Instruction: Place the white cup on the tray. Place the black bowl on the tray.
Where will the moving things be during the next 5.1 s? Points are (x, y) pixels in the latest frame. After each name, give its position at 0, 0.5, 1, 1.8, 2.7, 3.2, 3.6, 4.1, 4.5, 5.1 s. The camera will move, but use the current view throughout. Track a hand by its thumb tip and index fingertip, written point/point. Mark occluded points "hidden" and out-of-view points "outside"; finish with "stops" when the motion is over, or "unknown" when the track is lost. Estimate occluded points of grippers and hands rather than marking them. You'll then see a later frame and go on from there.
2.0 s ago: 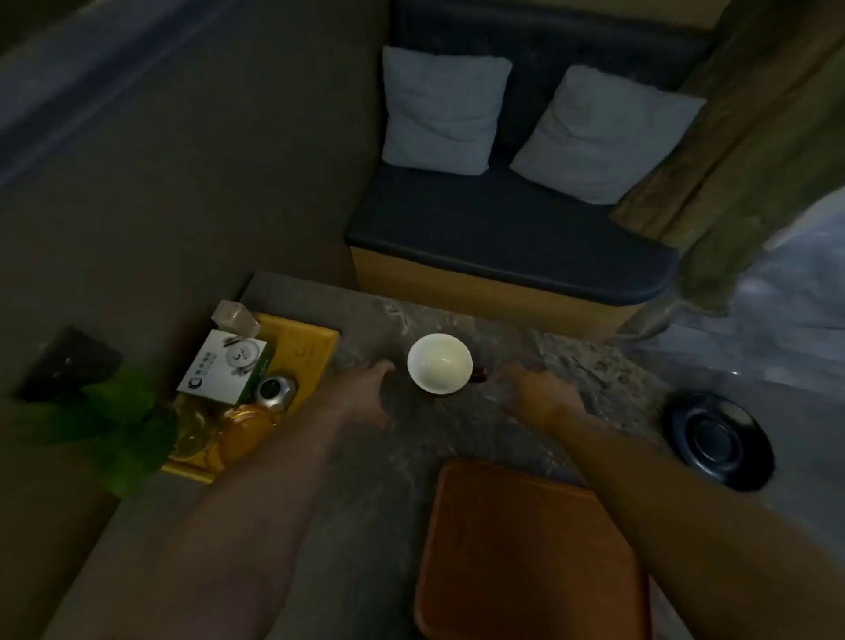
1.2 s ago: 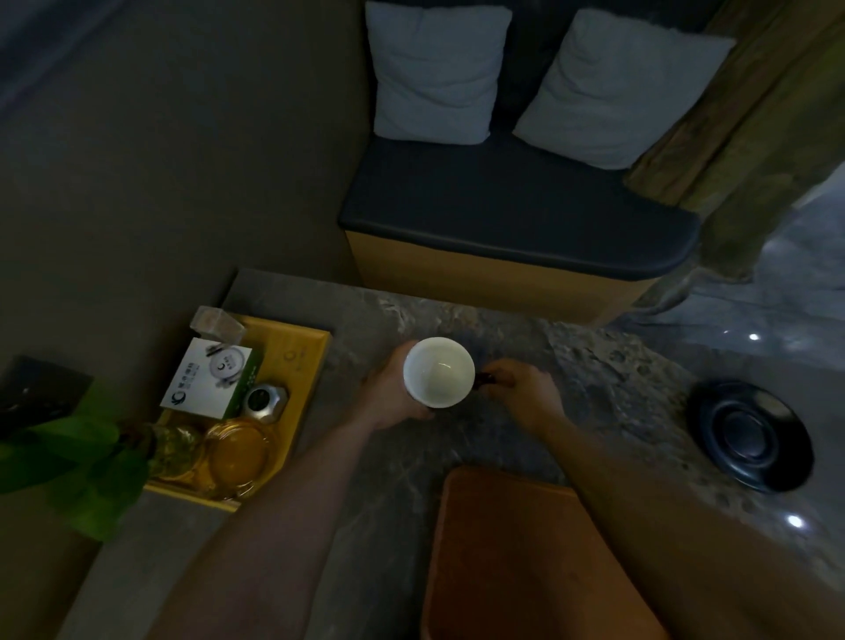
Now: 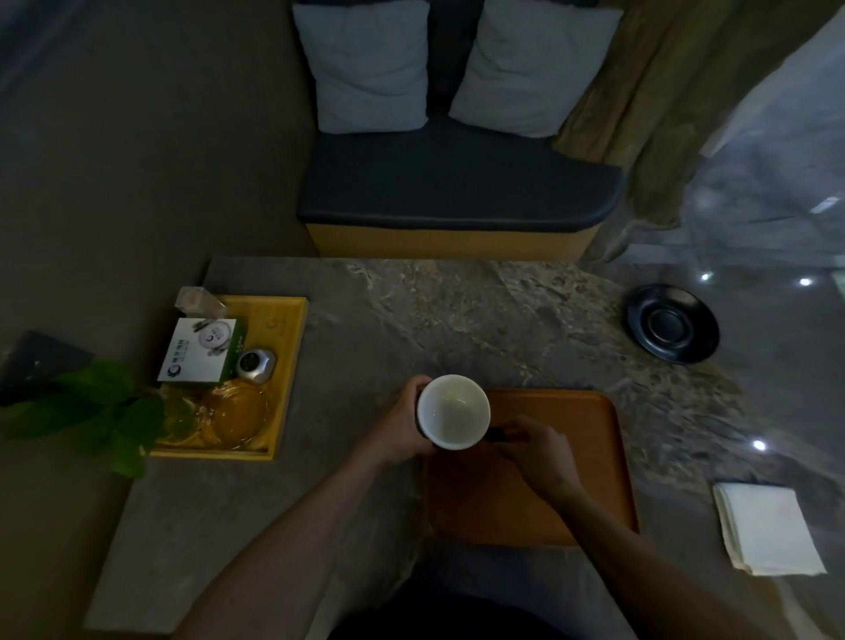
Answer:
left hand: (446, 448)/(431, 381) (445, 446)/(437, 378) (446, 454)/(435, 381) (472, 506)/(453, 475) (631, 521)/(602, 478) (600, 435)/(578, 403) (611, 396)/(586, 369) (644, 363)/(611, 303) (664, 364)/(624, 300) (680, 373)/(632, 306)
right hand: (496, 445)/(490, 432) (491, 450)/(488, 438) (494, 450)/(492, 438) (588, 496)/(593, 491) (779, 540)/(763, 509) (747, 474)/(735, 451) (740, 422)/(739, 383) (710, 370)/(719, 307) (701, 364)/(710, 302) (702, 377)/(708, 310)

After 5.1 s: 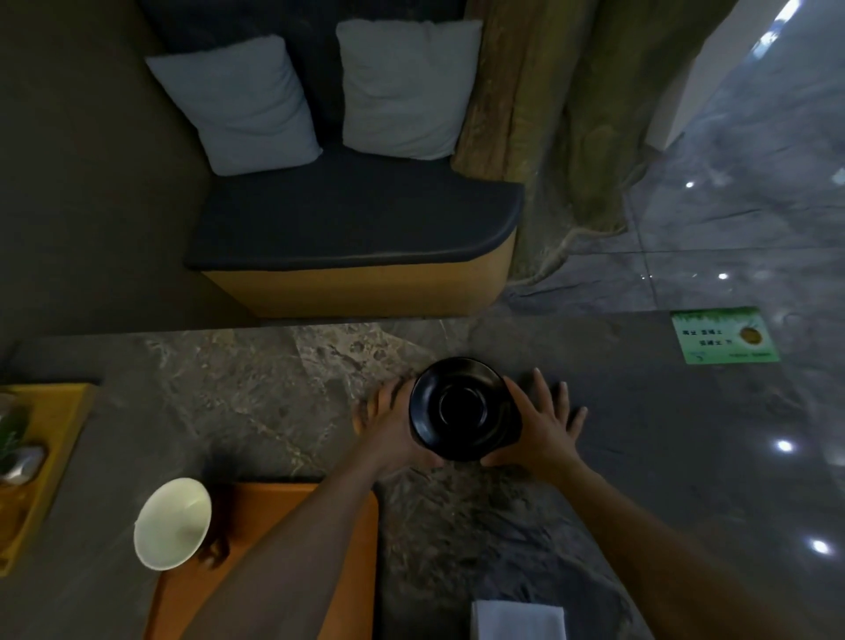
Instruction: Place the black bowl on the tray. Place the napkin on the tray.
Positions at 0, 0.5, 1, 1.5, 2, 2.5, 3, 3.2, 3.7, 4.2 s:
shallow black bowl: (462, 408) (442, 451) (369, 532) (303, 601) (300, 608) (303, 592) (309, 584) (311, 585) (308, 578) (308, 578)
left hand: (446, 464)/(417, 377) (423, 516)/(390, 413) (343, 614)/(322, 488) outside/(269, 552) outside/(251, 554) outside/(257, 541) outside/(259, 536) outside/(257, 542) outside/(254, 639) outside
right hand: (481, 464)/(505, 377) (462, 516)/(490, 415) (379, 607)/(428, 486) outside/(365, 544) outside/(360, 558) outside/(360, 548) outside/(368, 539) outside/(370, 542) outside/(376, 637) outside

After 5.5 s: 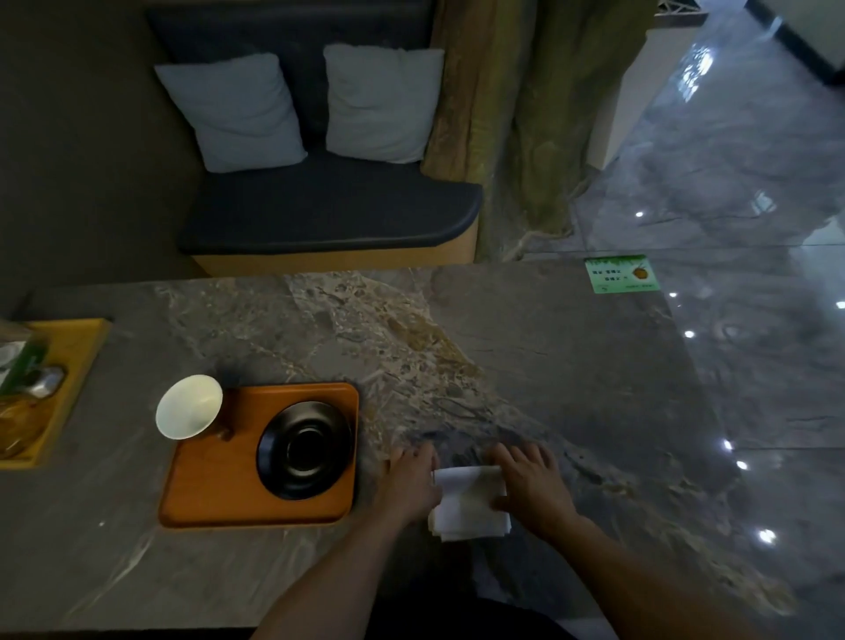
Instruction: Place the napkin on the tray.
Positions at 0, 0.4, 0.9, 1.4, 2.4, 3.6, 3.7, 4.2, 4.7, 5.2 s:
folded white napkin: (470, 501) (456, 489) (398, 503) (262, 522) (175, 503) (190, 482) (192, 481) (194, 484) (194, 484) (187, 483)
left hand: (436, 488)/(436, 468) (422, 481)/(418, 465) (351, 497)/(344, 481) (218, 512)/(208, 501) (154, 497)/(155, 476) (177, 511)/(184, 456) (170, 513)/(189, 459) (164, 520)/(190, 471) (167, 521)/(189, 471) (146, 463)/(152, 439)
right hand: (490, 504)/(488, 462) (482, 480)/(489, 466) (430, 472)/(434, 451) (305, 485)/(309, 463) (198, 512)/(219, 465) (205, 507)/(223, 448) (203, 513)/(213, 463) (212, 509)/(212, 461) (209, 509)/(212, 460) (214, 458)/(227, 431)

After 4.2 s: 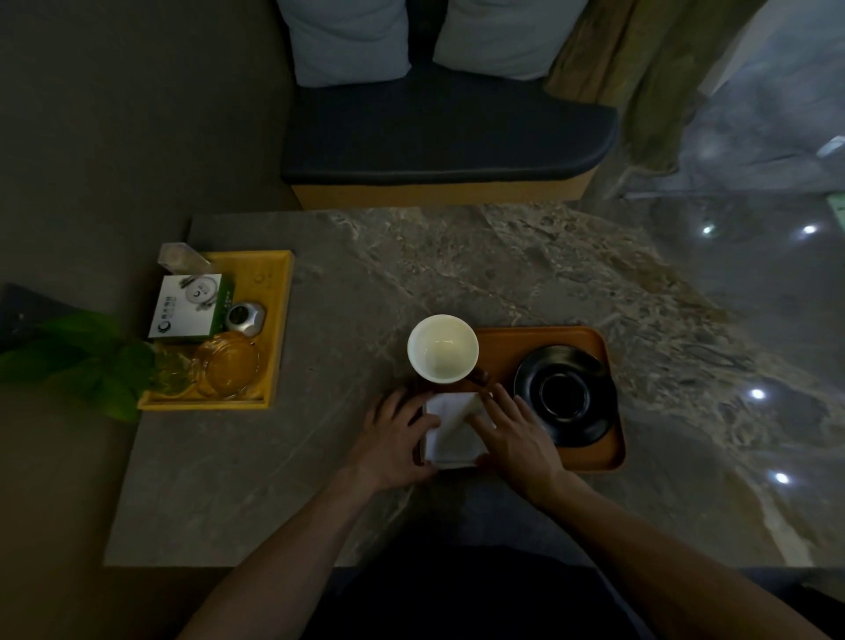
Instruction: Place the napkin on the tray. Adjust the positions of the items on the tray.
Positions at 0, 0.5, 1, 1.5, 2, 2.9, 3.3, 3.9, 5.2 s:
left hand: (438, 464)/(437, 415) (436, 465)/(436, 415) (412, 407)/(404, 381) (425, 388)/(427, 316) (438, 384)/(425, 320) (446, 388)/(425, 319) (453, 388)/(430, 324) (457, 390)/(432, 324) (449, 401)/(412, 358)
right hand: (476, 453)/(464, 405) (475, 454)/(464, 405) (490, 403)/(495, 375) (477, 379)/(478, 360) (482, 371)/(479, 356) (504, 348)/(486, 338) (506, 355)/(491, 341) (508, 359)/(495, 349) (518, 389)/(529, 361)

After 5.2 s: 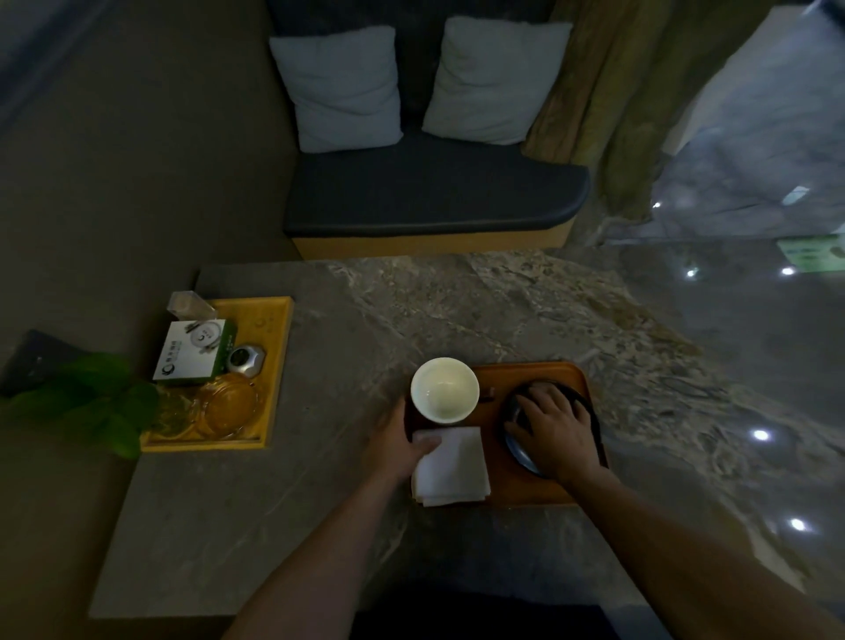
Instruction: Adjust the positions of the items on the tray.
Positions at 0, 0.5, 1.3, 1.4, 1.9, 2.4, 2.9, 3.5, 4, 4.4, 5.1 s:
left hand: (440, 435)/(405, 394) (481, 481)/(466, 450) (546, 478)/(500, 415) (548, 476)/(500, 414) (538, 470)/(494, 411) (531, 473)/(490, 409) (530, 471)/(488, 406) (526, 468)/(486, 403) stops
right hand: (507, 422)/(517, 395) (560, 464)/(559, 424) (597, 472)/(601, 401) (591, 470)/(598, 398) (584, 469)/(593, 394) (577, 474)/(590, 400) (575, 474)/(588, 400) (570, 471)/(586, 397) stops

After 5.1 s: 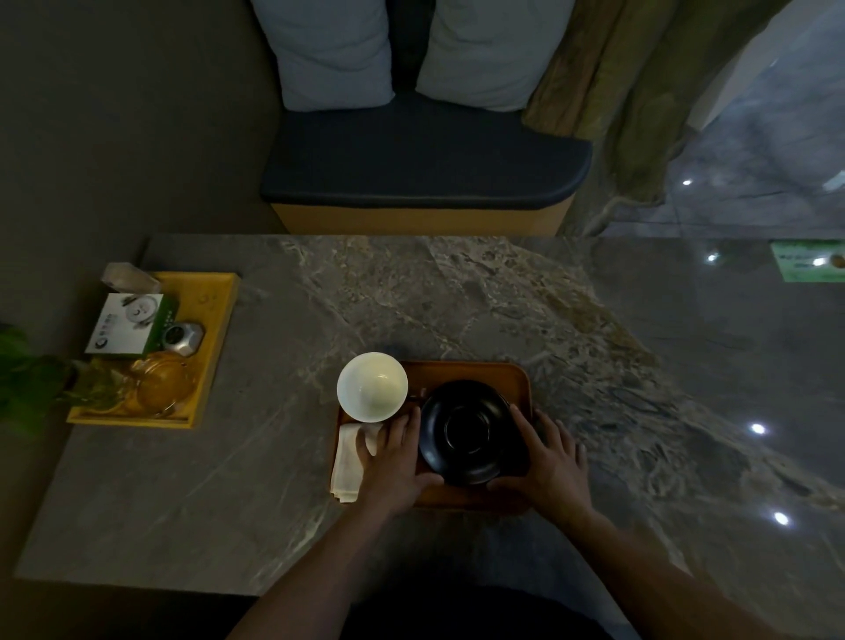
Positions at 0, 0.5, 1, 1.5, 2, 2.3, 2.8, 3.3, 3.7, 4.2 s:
left hand: (442, 470)/(412, 403) (441, 472)/(412, 411) (367, 504)/(365, 460) (313, 517)/(323, 473) (337, 503)/(350, 440) (343, 497)/(355, 438) stops
right hand: (487, 480)/(519, 404) (495, 477)/(520, 407) (466, 492)/(470, 463) (401, 522)/(404, 485) (388, 493)/(388, 429) stops

